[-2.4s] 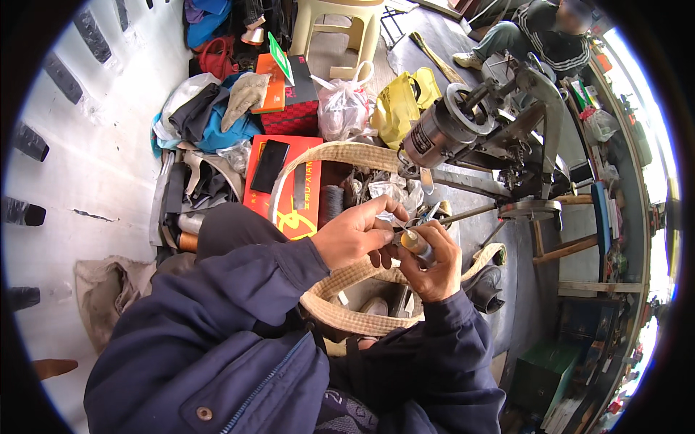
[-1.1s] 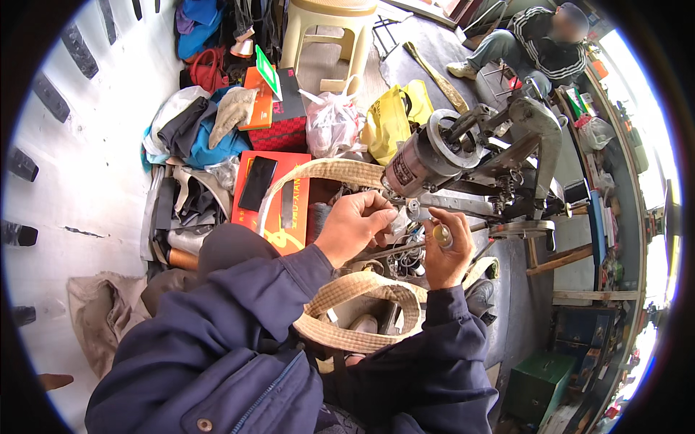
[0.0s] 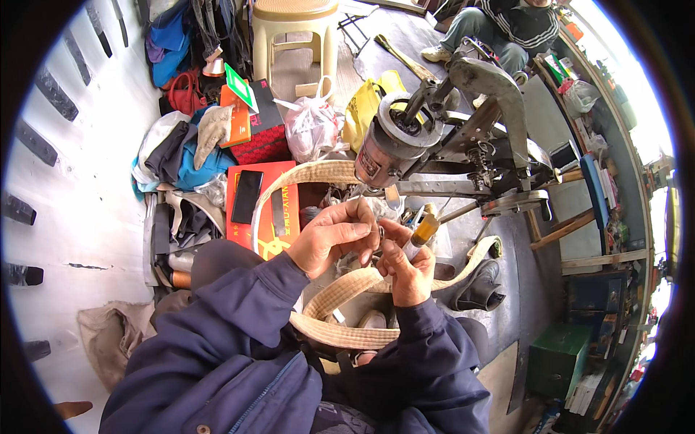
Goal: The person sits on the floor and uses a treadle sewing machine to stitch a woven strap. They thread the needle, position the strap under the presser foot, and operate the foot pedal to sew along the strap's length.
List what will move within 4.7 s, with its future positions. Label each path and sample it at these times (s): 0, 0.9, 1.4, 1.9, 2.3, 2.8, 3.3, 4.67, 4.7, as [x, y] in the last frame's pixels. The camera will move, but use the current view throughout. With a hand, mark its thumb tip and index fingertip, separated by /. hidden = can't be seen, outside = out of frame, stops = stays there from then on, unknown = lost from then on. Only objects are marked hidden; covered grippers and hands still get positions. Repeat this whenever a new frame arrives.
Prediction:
screwdriver with clear and amber handle: [422, 232] [417, 245] [432, 268] [431, 252] [436, 242] [435, 247] [440, 263] [401, 205] [401, 205]
small metal sewing machine part: [380, 232] [386, 237] [386, 254] [387, 264] [388, 241] [361, 213] [364, 193] [370, 193] [370, 193]
left hand: [367, 225]/[369, 229] [378, 238]/[379, 237] [379, 251]/[379, 246] [373, 265]/[384, 258] [380, 254]/[381, 243] [355, 210]/[357, 215] [359, 194]/[360, 202] [369, 192]/[370, 180] [369, 192]/[371, 179]
right hand: [385, 244]/[384, 224] [382, 246]/[392, 231] [400, 267]/[396, 256] [389, 268]/[389, 254] [396, 245]/[401, 237] [411, 254]/[413, 247] [412, 248]/[413, 246] [398, 209]/[400, 185] [398, 209]/[400, 186]

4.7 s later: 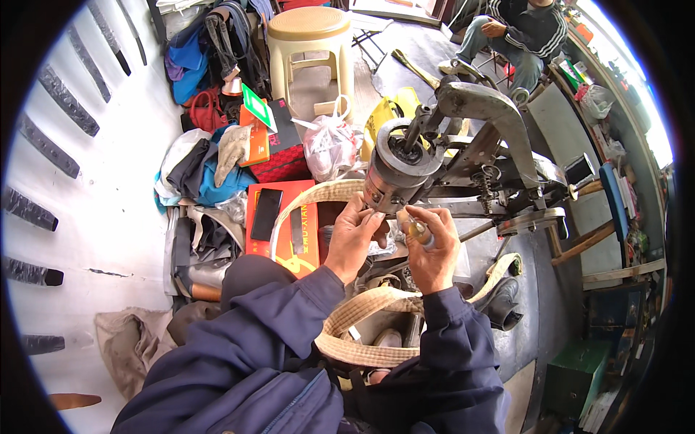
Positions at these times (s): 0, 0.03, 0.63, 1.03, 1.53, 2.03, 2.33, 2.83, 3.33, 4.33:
screwdriver with clear and amber handle: [414, 227] [413, 227] [411, 217] [412, 216] [411, 213] [409, 215] [414, 223] [428, 225] [428, 224] [394, 219]
right hand: [410, 230]/[412, 208] [410, 231]/[412, 208] [400, 214]/[408, 206] [398, 218]/[403, 204] [397, 212]/[404, 202] [396, 218]/[401, 204] [397, 218]/[404, 210] [402, 220]/[405, 214] stops

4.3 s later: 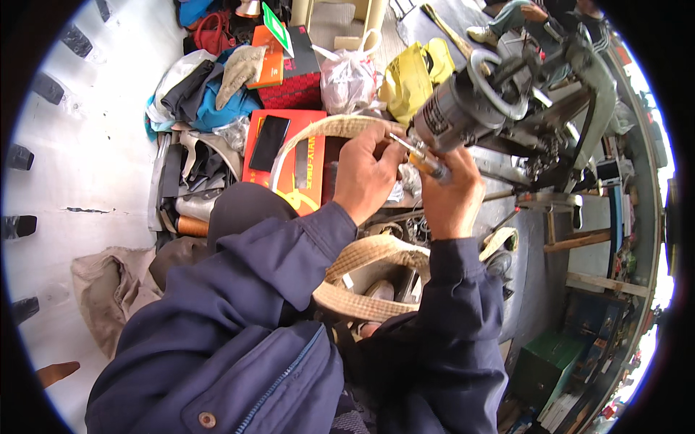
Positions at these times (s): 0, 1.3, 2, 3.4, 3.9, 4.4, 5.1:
screwdriver with clear and amber handle: [425, 163] [428, 172] [427, 173] [427, 176] [414, 175] [411, 172] [407, 175]
left hand: [402, 147]/[405, 143] [392, 140]/[395, 147] [400, 148]/[401, 155] [390, 143]/[391, 151] [400, 155]/[411, 147] [402, 149]/[402, 156] [392, 145]/[393, 154]
right hand: [432, 170]/[434, 153] [424, 164]/[433, 158] [425, 163]/[434, 164] [418, 161]/[428, 164] stops

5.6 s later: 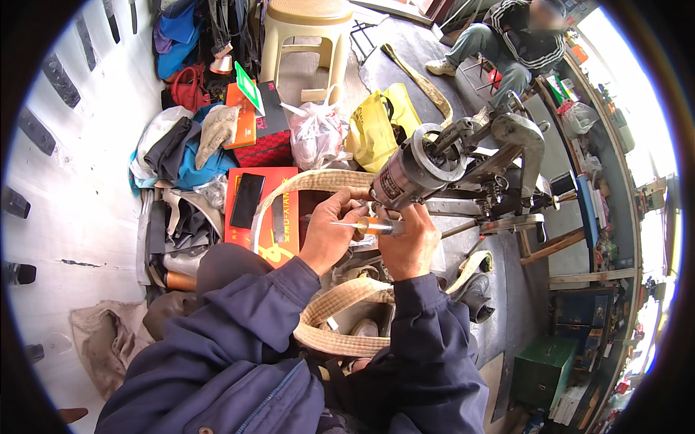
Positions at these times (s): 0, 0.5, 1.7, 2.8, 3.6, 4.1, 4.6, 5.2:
screwdriver with clear and amber handle: [372, 226] [375, 226] [370, 242] [421, 239] [433, 299] [396, 285] [412, 321] [425, 312]
beige woven strap: [340, 295] [340, 295] hidden hidden [359, 287] [365, 287] [395, 301] [392, 302]
left hand: [367, 206]/[373, 198] [367, 209]/[375, 200] [366, 206]/[369, 198] [367, 211]/[371, 219] [356, 219]/[361, 231] [367, 293]/[363, 292] [384, 312]/[383, 305] [380, 315]/[380, 307]
right hand: [385, 216]/[392, 204] [387, 216]/[392, 210] [380, 223]/[385, 212] [416, 224]/[418, 211] [415, 298]/[412, 302] [383, 285]/[378, 292] [392, 312]/[390, 309] [406, 305]/[401, 303]

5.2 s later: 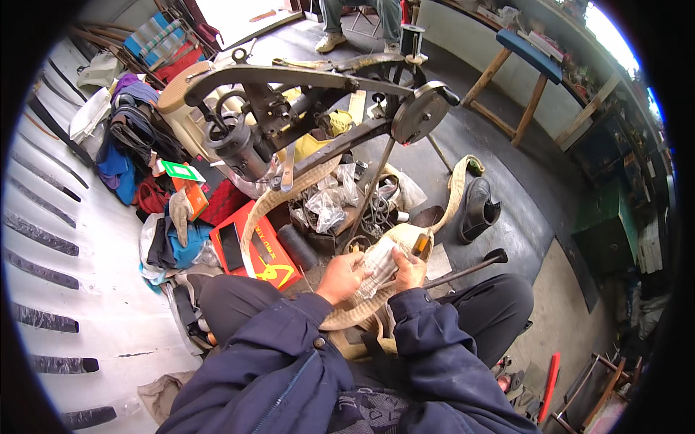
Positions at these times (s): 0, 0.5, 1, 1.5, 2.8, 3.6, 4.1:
screwdriver with clear and amber handle: [419, 246] [418, 247] [435, 239] [444, 236] [408, 255] [404, 239] [410, 237]
beige woven strap: [386, 255] [387, 246] [377, 264] [372, 265] [378, 256] [352, 213] [355, 209]
left hand: [371, 272]/[369, 265] [370, 262]/[375, 257] [358, 284]/[364, 278] [351, 280]/[358, 279] [290, 215]/[290, 216] [316, 230]/[321, 228] [334, 241]/[338, 239]
right hand: [395, 250]/[393, 251] [396, 246]/[391, 246] [406, 246]/[405, 242] [418, 237]/[415, 235] [384, 262]/[388, 276] [385, 247]/[383, 254] [389, 247]/[390, 244]

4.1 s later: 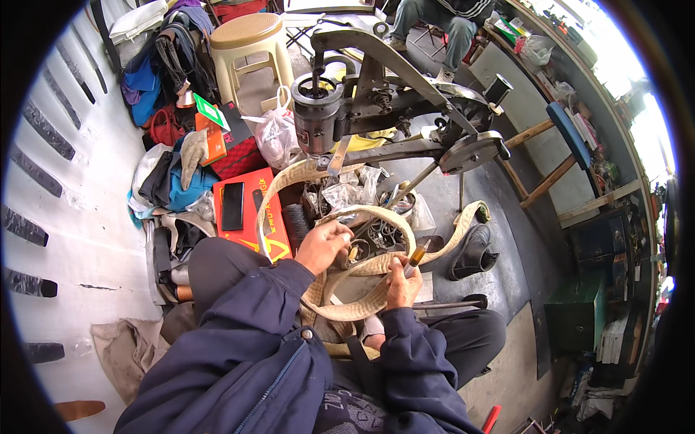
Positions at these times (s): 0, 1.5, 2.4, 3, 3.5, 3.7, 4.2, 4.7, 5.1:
screwdriver with clear and amber handle: [416, 258] [423, 234] [442, 229] [484, 215] [358, 116] [343, 109] [337, 108] [336, 106] [342, 104]
left hand: [348, 238]/[352, 237] [232, 227]/[233, 214] [230, 217]/[233, 208] [236, 221]/[237, 212] [227, 222]/[231, 216] stops
right hand: [394, 261]/[395, 258] [415, 238]/[413, 242] [432, 234]/[435, 232] [524, 266]/[517, 242] [437, 137]/[403, 139] [420, 117]/[381, 138] [422, 104]/[369, 146] [432, 102]/[371, 151] [436, 102]/[373, 147]

